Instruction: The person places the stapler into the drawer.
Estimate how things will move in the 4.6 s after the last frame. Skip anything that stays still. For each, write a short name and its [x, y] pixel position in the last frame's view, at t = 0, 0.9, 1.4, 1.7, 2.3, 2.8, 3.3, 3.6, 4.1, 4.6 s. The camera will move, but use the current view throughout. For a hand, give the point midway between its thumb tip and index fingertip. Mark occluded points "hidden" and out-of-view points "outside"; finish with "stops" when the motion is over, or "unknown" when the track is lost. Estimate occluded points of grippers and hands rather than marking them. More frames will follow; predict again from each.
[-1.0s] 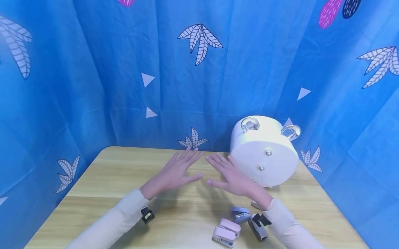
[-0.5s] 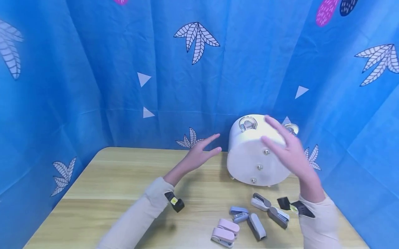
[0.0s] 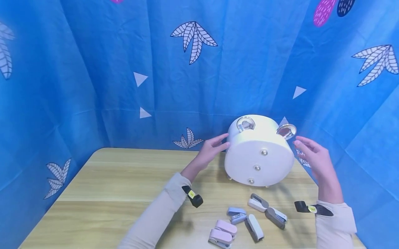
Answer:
white round drawer organizer with ears: [259, 149] [249, 148] [220, 146] [207, 145] [204, 145] [206, 143] [203, 136] stops
white arched drawer with gold knob: [264, 151] [253, 151] [223, 149] [211, 148] [207, 148] stops
white rectangular drawer with gold knob: [257, 167] [248, 167] [220, 166] [208, 165] [205, 165] stops
left hand: [227, 139] [220, 141] [191, 141] [178, 141] [173, 140] [176, 134] [183, 125] stops
right hand: [293, 140] [277, 144] [248, 140] [234, 139] [230, 138] [231, 139] [229, 147] [215, 155] [205, 152] [204, 152]

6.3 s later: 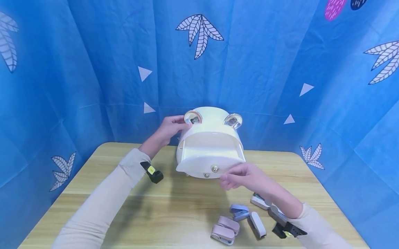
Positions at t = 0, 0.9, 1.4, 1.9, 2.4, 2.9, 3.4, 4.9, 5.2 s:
gray and white mini stapler: [260, 201] [260, 201] [260, 200] [261, 200] [260, 194] [265, 167] [252, 143] [201, 147] [200, 148]
right hand: [220, 179] [257, 195] [261, 204] [261, 203] [262, 195] [265, 169] [251, 143] [204, 146] [203, 148]

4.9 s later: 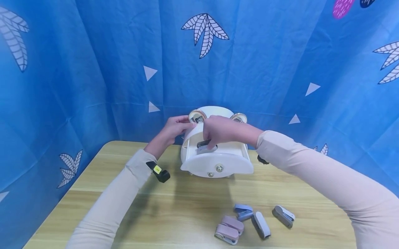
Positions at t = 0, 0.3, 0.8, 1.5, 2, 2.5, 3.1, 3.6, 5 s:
gray and white mini stapler: [284, 216] [284, 216] [284, 216] [284, 216] [284, 216] [284, 216] [286, 217] [287, 218] [268, 159]
right hand: [209, 145] [207, 147] [209, 143] [220, 142] [258, 155] [273, 191] [281, 214] [284, 217] [264, 159]

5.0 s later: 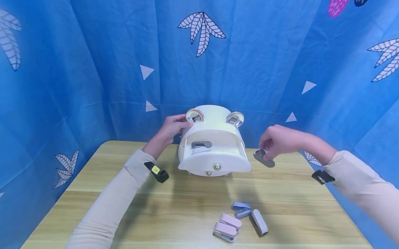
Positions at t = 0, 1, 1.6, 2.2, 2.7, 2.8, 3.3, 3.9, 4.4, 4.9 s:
gray and white mini stapler: [264, 158] [233, 143] [228, 147] stops
right hand: [261, 158] [230, 143] [226, 147] [228, 142] [226, 141] [225, 141] [216, 141] [214, 175] [214, 177] [212, 168]

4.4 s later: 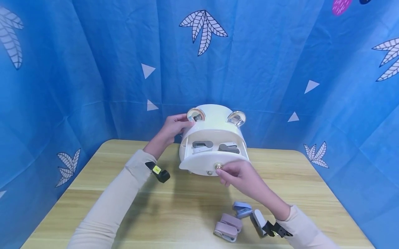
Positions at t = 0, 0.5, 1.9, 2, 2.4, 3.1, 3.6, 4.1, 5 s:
white arched drawer with gold knob: [215, 156] [214, 152] [214, 141] stops
white rectangular drawer with gold knob: hidden hidden hidden hidden hidden [211, 159] [211, 159] [211, 162] [214, 167]
right hand: [215, 177] [214, 168] [212, 151] [212, 151] [212, 152] [210, 163] [209, 161] [208, 164] [211, 181]

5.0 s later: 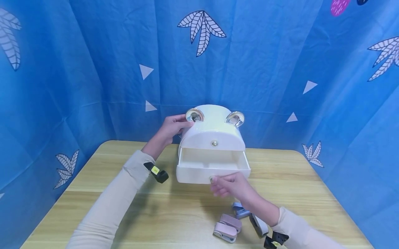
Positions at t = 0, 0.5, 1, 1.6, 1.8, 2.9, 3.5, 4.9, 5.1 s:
gray and white mini stapler: [259, 225] [259, 225] [259, 225] [259, 225] [259, 225] [260, 223] [268, 210] [239, 161] [235, 164]
right hand: [209, 183] [210, 186] [210, 189] [226, 200] [237, 202] [256, 217] [269, 203] [236, 154] [232, 157]

